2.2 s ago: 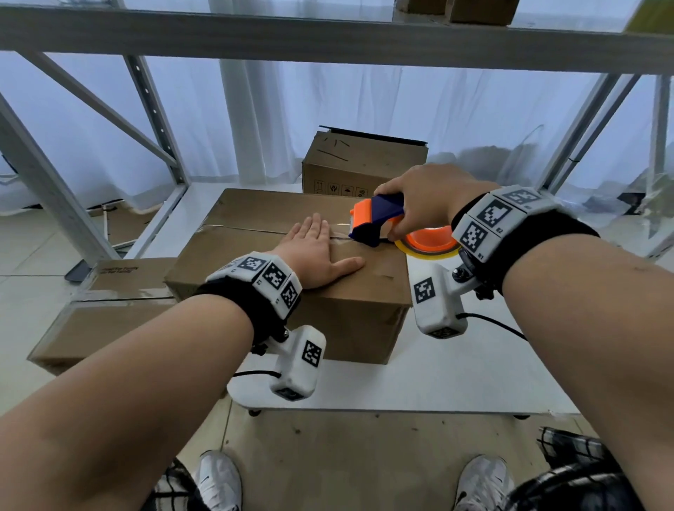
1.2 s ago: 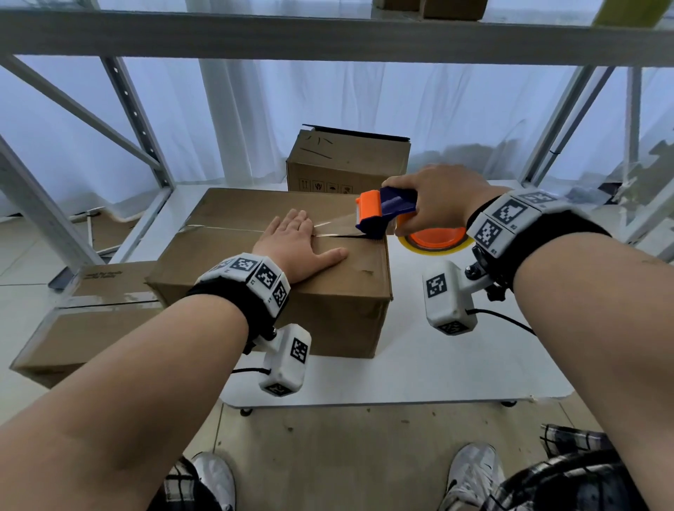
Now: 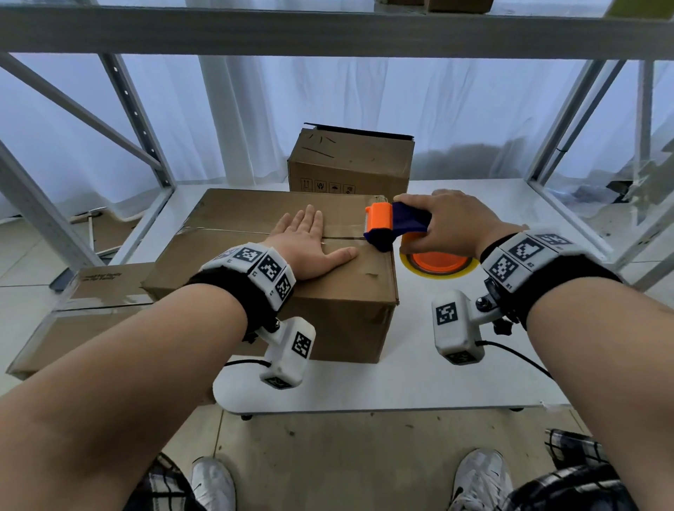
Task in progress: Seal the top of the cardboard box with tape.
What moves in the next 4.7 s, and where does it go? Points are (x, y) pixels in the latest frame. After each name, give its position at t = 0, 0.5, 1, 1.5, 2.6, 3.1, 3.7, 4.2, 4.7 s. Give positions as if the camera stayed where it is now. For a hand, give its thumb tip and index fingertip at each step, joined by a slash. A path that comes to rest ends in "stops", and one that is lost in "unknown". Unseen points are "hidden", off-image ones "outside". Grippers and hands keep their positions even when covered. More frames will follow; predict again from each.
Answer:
plain brown cardboard box with closed flaps: (286, 266) (282, 265) (292, 268) (270, 255) (273, 243) (275, 240) (288, 239) (291, 237) (307, 241)
orange and blue tape dispenser: (418, 234) (417, 227) (442, 219) (426, 218) (463, 278) (465, 272) (460, 304) (455, 326) (431, 327)
left hand: (353, 250)/(318, 211) (383, 259)/(346, 217) (338, 251)/(298, 213) (380, 259)/(337, 210) (363, 250)/(351, 216) (360, 262)/(364, 220) (345, 254)/(367, 216) (355, 258)/(377, 218) (377, 287)/(374, 278)
right hand: (399, 244)/(392, 195) (400, 236)/(392, 186) (420, 229)/(404, 182) (403, 227)/(393, 176) (445, 283)/(457, 245) (447, 277)/(466, 247) (437, 301)/(466, 275) (435, 321)/(451, 292) (418, 317)/(431, 293)

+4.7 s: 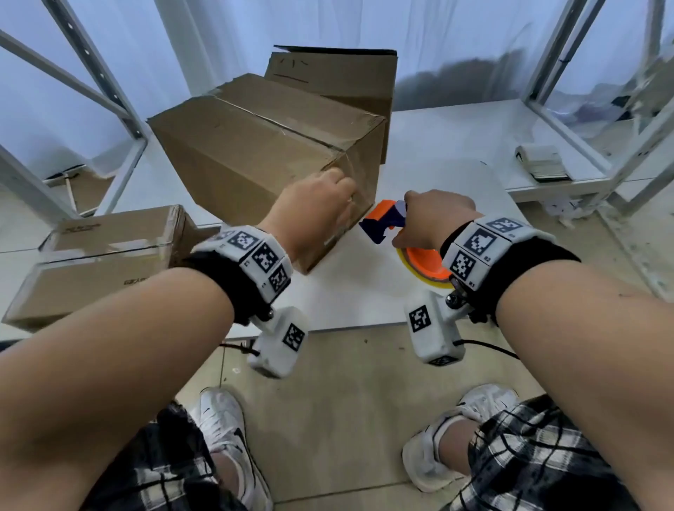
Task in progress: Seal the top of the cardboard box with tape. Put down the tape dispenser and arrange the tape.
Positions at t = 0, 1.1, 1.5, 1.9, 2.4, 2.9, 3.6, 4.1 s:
plain brown cardboard box with closed flaps: (274, 158) (303, 146) (305, 146) (313, 151) (315, 148) (319, 148) (296, 146) (293, 149)
orange and blue tape dispenser: (409, 238) (406, 245) (396, 247) (391, 249) (432, 235) (442, 230) (455, 210) (455, 210)
left hand: (353, 203)/(349, 196) (359, 197)/(361, 200) (356, 198)/(360, 200) (347, 189)/(351, 193) (349, 193)/(350, 202) (351, 188)/(352, 201) (318, 189)/(322, 206) (316, 196)/(322, 206)
right hand: (398, 234)/(412, 210) (392, 243)/(407, 228) (386, 239)/(399, 226) (384, 247)/(400, 239) (416, 214)/(438, 212) (448, 209)/(456, 231) (304, 149)/(300, 145) (305, 161)/(299, 133)

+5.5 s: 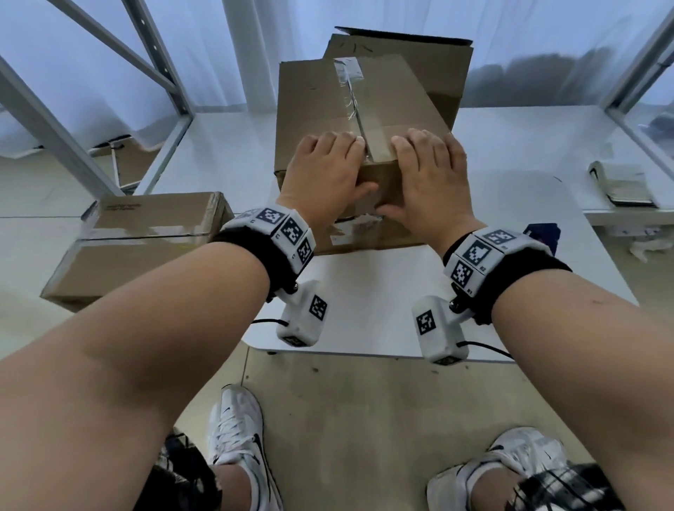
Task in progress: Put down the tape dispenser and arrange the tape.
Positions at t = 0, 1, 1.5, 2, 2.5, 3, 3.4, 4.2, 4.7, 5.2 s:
plain brown cardboard box with closed flaps: (363, 150) (362, 146) (330, 153) (301, 171) (304, 173) (301, 175) (336, 181) (347, 182) (342, 181) (342, 188)
left hand: (371, 185)/(350, 149) (338, 159)/(336, 129) (350, 162)/(341, 172) (382, 187)/(395, 172) (347, 152)/(349, 126) (326, 151)/(321, 121) (378, 153)/(387, 131) (283, 148)/(282, 132) (254, 151)/(238, 132) (254, 178)/(244, 162)
right hand: (379, 208)/(400, 145) (368, 201)/(368, 133) (376, 154)/(422, 126) (406, 150)/(418, 152) (415, 154)/(429, 124) (415, 149)/(424, 122) (443, 149)/(441, 128) (457, 127)/(448, 130) (351, 148)/(365, 127) (322, 154)/(341, 139)

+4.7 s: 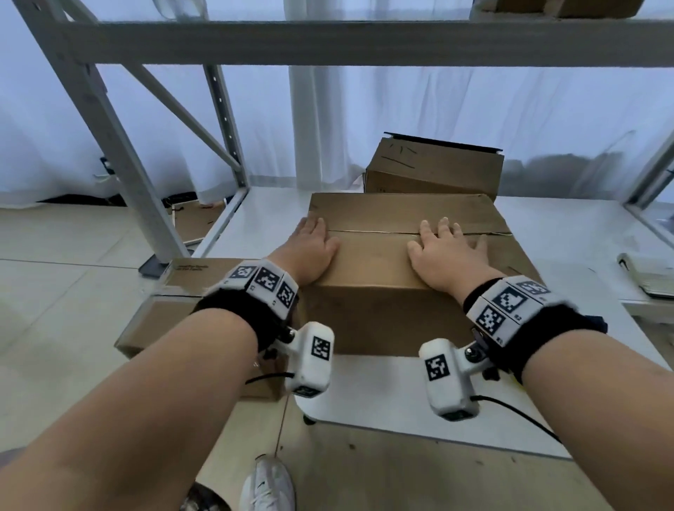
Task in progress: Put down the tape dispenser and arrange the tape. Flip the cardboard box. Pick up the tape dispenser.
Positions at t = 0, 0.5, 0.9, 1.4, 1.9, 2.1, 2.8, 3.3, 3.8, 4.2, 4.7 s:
plain brown cardboard box with closed flaps: (405, 266) (409, 273) (397, 289) (409, 286) (420, 269) (433, 258) (438, 252) (441, 250) (422, 262) stops
orange and blue tape dispenser: (558, 386) (558, 386) (558, 386) (558, 386) (558, 386) (558, 386) (571, 359) (570, 329) (569, 251) (492, 247) (498, 248)
left hand: (334, 237)/(317, 219) (338, 262)/(324, 245) (314, 286)/(343, 260) (410, 314)/(402, 258) (401, 309)/(412, 244) (424, 286)/(423, 238) (514, 288)/(502, 261) (517, 277)/(512, 247) (447, 191)/(455, 228) (422, 189)/(431, 215) (413, 197)/(424, 202)
right hand: (416, 241)/(425, 222) (395, 245)/(406, 231) (363, 337)/(355, 271) (396, 306)/(399, 262) (415, 293)/(415, 246) (440, 306)/(433, 242) (555, 335)/(580, 347) (571, 330)/(602, 324) (520, 254)/(525, 196) (477, 242)/(465, 193) (464, 257)/(469, 193)

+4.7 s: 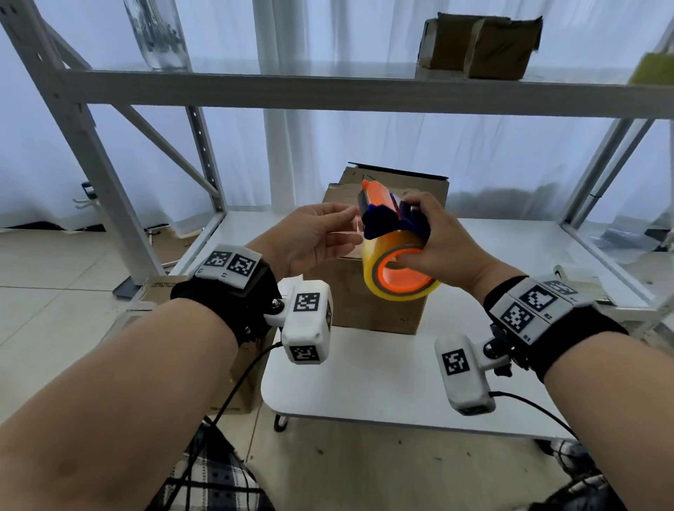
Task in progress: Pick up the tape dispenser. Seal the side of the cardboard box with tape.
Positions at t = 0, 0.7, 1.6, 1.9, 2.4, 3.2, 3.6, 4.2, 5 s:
orange and blue tape dispenser: (397, 242) (380, 257) (389, 258) (388, 254) (415, 246) (415, 273) (430, 281) (388, 257) (380, 257)
left hand: (351, 211)/(359, 215) (344, 235)/(344, 232) (353, 234)/(355, 242) (334, 238)/(334, 241) (303, 223)/(301, 230) (320, 225)/(323, 235) (320, 232)/(321, 245) (297, 251)/(293, 262) (300, 248)/(294, 263)
right hand: (395, 258)/(396, 208) (384, 272)/(381, 224) (389, 271)/(388, 222) (390, 263)/(375, 211) (417, 251)/(402, 209) (407, 274)/(409, 244) (421, 284)/(413, 249) (378, 272)/(376, 239) (362, 259)/(346, 221)

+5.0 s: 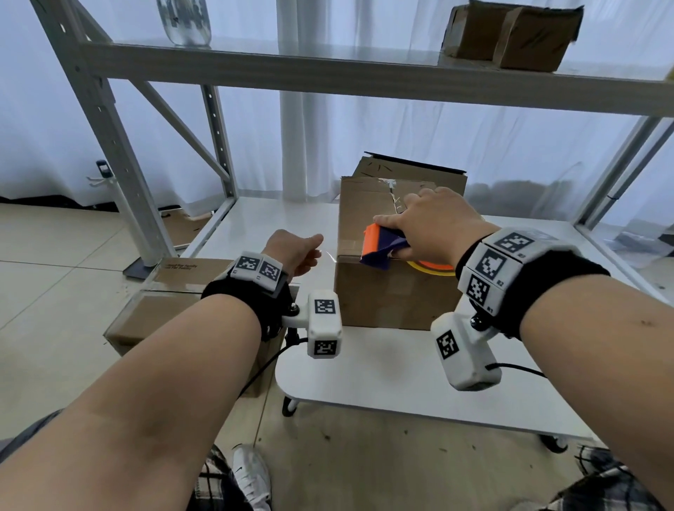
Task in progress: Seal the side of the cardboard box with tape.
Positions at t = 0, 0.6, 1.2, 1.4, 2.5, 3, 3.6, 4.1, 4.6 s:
orange and blue tape dispenser: (409, 248) (409, 249) (407, 249) (407, 250) (409, 251) (410, 252) (411, 251) (408, 250) (434, 249)
left hand: (321, 235)/(315, 250) (321, 241)/(318, 253) (322, 248)/(317, 259) (332, 255)/(326, 266) (348, 248)/(348, 252) (339, 260)/(343, 253) (352, 278)/(349, 249) (355, 267)/(363, 238) (347, 259)/(355, 235)
right hand: (386, 249)/(370, 210) (385, 251)/(372, 215) (385, 251)/(371, 216) (384, 251)/(371, 216) (388, 254)/(375, 217) (389, 254)/(375, 218) (390, 253)/(378, 215) (385, 254)/(373, 216) (419, 261)/(398, 213)

